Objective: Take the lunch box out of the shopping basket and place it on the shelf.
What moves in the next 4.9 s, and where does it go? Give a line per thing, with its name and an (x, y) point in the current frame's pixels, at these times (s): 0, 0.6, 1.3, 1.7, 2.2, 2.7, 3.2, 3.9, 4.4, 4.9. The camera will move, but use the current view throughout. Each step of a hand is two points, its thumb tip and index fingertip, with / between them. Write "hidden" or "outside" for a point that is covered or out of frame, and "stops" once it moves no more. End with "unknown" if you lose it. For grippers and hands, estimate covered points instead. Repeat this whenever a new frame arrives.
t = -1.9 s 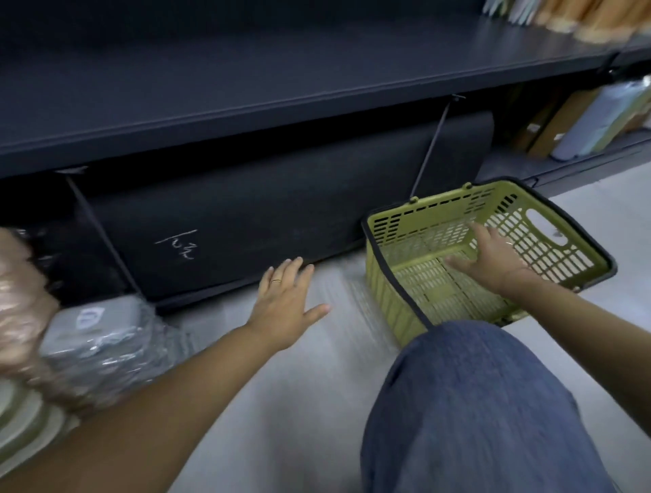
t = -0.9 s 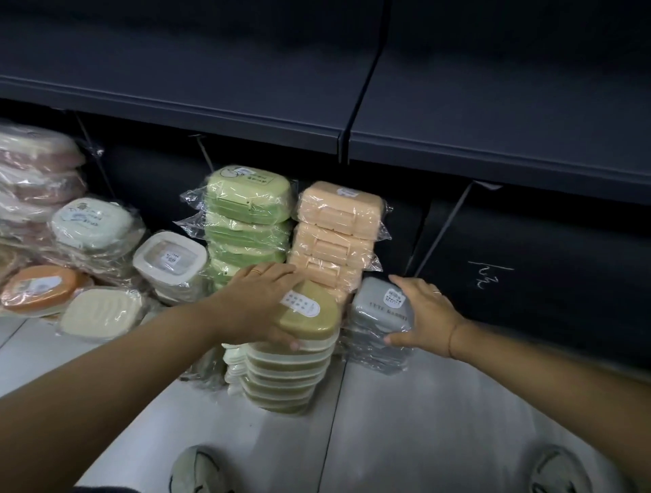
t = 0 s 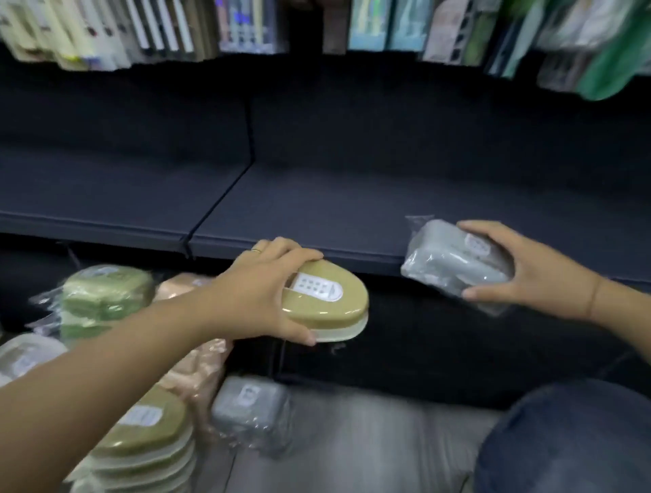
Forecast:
olive oval box with white base: (317, 300) (469, 223) (469, 211) (461, 210) (467, 183) (482, 184) stops
olive oval box with white base: (139, 424) (139, 424) (139, 424) (139, 424) (139, 424) (139, 424) (131, 430) (262, 335) (477, 228) (479, 224)
gray box in plastic wrap: (458, 260) (578, 215) (550, 186) (551, 191) stops
gray box in plastic wrap: (250, 405) (250, 405) (250, 405) (250, 405) (250, 405) (250, 405) (238, 407) (371, 321) (582, 235) (559, 175)
left hand: (319, 348)/(327, 254) (476, 233)/(478, 203) (465, 221)/(470, 191) (433, 233)/(404, 209) (429, 234)/(404, 213) (277, 298)/(272, 284) (137, 481)/(133, 390) (260, 395)/(258, 283) (490, 252)/(464, 188) (492, 238)/(469, 197)
right hand: (459, 300)/(450, 226) (590, 230)/(589, 197) (539, 190)/(566, 180) (456, 226)/(455, 196) (483, 196)/(475, 178) (338, 275)/(338, 241) (229, 440)/(253, 374) (378, 362)/(364, 294) (583, 251)/(592, 217) (565, 189)/(571, 161)

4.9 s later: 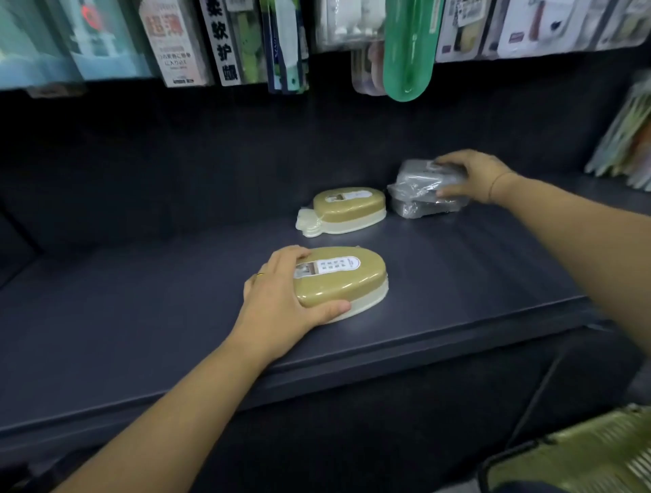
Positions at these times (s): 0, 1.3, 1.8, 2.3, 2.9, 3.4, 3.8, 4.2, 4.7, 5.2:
olive oval box with white base: (334, 281) (338, 197) (329, 194) hidden hidden (339, 191) stops
olive oval box with white base: outside outside outside outside outside outside (210, 355) (296, 302) (307, 294) (307, 294)
gray box in plastic wrap: outside outside outside outside outside outside (445, 265) (450, 226) (434, 219) (437, 226)
left hand: (349, 301)/(314, 246) (265, 330)/(249, 283) (246, 319)/(230, 290) outside outside outside (250, 395)/(204, 274) (315, 317)/(297, 265) (305, 315)/(297, 263) (305, 315)/(298, 263)
right hand: (436, 197)/(435, 163) (332, 216)/(338, 172) (294, 214)/(304, 168) outside outside outside (447, 291)/(461, 242) (444, 248)/(453, 208) (421, 230)/(458, 207) (429, 236)/(453, 209)

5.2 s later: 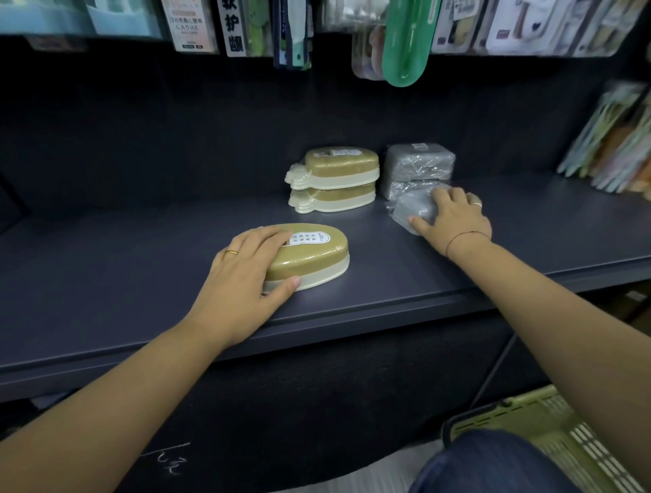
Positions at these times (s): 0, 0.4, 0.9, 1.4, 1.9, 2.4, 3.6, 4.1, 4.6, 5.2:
olive oval box with white base: (302, 254) (300, 253) (303, 248) (337, 144) (317, 149) hidden (337, 141) stops
olive oval box with white base: hidden hidden hidden hidden hidden outside outside (243, 295) (304, 254) (304, 252)
gray box in plastic wrap: hidden hidden hidden hidden hidden outside outside (425, 215) (442, 183) (436, 180)
left hand: (299, 274)/(292, 231) (300, 271)/(288, 228) (302, 281)/(285, 221) (307, 284)/(294, 247) (280, 291)/(271, 265) outside outside (259, 333)/(235, 234) (311, 277)/(302, 224) (308, 273)/(292, 222)
right hand: (413, 217)/(436, 194) (395, 205)/(435, 183) (303, 269)/(300, 211) (335, 155)/(343, 119) (276, 165)/(301, 128) outside outside/(122, 445) (422, 245)/(435, 188) (466, 203)/(440, 172) (410, 180)/(456, 149)

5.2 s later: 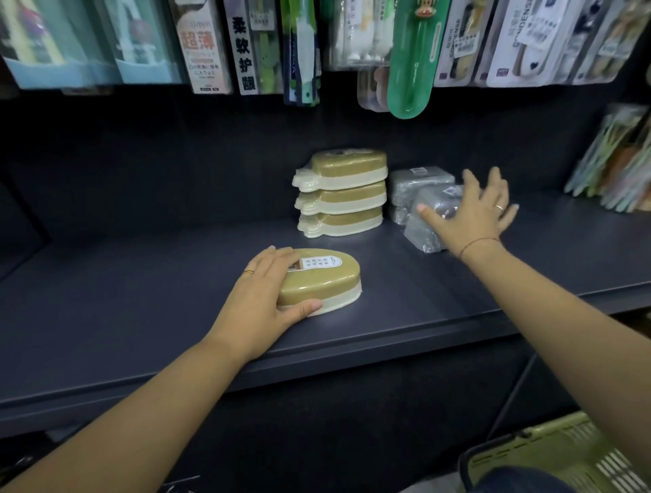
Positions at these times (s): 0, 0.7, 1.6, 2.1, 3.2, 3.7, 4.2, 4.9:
olive oval box with white base: (315, 278) (348, 242) hidden hidden (357, 243) stops
olive oval box with white base: hidden hidden outside outside (199, 416) (340, 299) (333, 290) (338, 287)
gray box in plastic wrap: hidden hidden outside outside (377, 309) (444, 166) (426, 164) (421, 166)
left hand: (320, 300)/(303, 250) (274, 319)/(248, 275) outside outside outside/(183, 343) (350, 331)/(342, 260) (332, 314)/(300, 245) (324, 303)/(293, 246)
right hand: (418, 206)/(463, 175) (360, 249)/(353, 223) outside outside (427, 334)/(412, 246) (445, 174)/(469, 144) (437, 169)/(443, 146) (333, 270)/(336, 232)

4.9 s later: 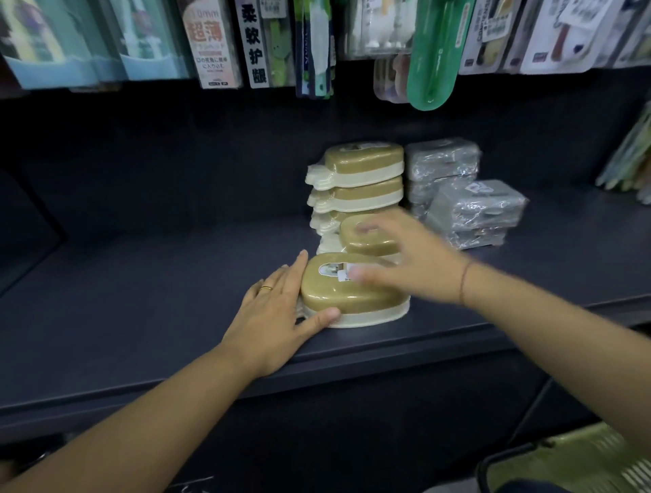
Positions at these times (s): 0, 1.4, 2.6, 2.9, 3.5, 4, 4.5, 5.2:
olive oval box with white base: (352, 288) (371, 217) stops
olive oval box with white base: outside outside outside outside (324, 321) (323, 306) (299, 308) (373, 188)
gray box in plastic wrap: outside outside outside outside (501, 178) (476, 177) (457, 192) (457, 192)
left hand: (338, 308)/(305, 246) outside outside outside (342, 350)/(326, 263) (324, 334)/(299, 270) (278, 344)/(252, 278) (251, 357)/(244, 290)
right hand: (347, 273)/(350, 232) outside/(103, 482) outside outside (514, 183)/(545, 152) (496, 181)/(523, 150) (283, 327)/(294, 261) (368, 197)/(363, 166)

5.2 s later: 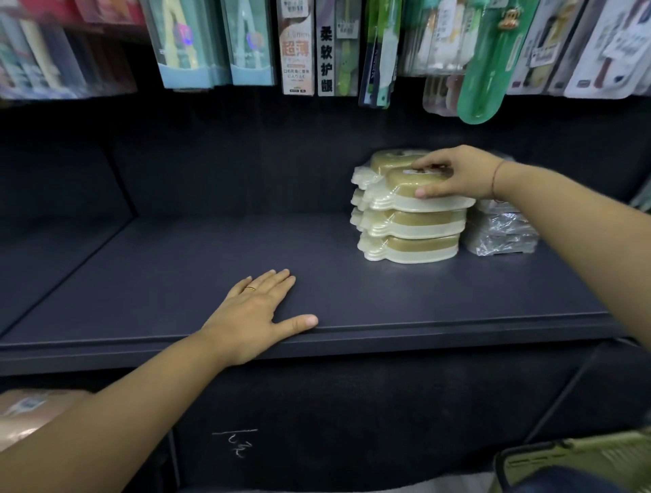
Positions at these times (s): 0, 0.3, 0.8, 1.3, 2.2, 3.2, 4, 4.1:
olive oval box with white base: (422, 189) (398, 196) hidden hidden (416, 190) stops
olive oval box with white base: outside outside outside outside outside (216, 274) (422, 287) (419, 280)
peach box in plastic wrap: (36, 411) (36, 411) (36, 411) (20, 426) (183, 287) (313, 214) stops
left hand: (313, 320)/(297, 270) (292, 329)/(276, 278) outside outside outside/(45, 400) (215, 295)/(211, 251) (211, 295)/(210, 265) (208, 297)/(206, 266)
right hand: (415, 198)/(411, 171) (363, 214)/(385, 164) outside/(55, 411) outside/(80, 379) (182, 328)/(208, 252) (241, 231)/(254, 200) (423, 307)/(421, 262) (421, 298)/(420, 256)

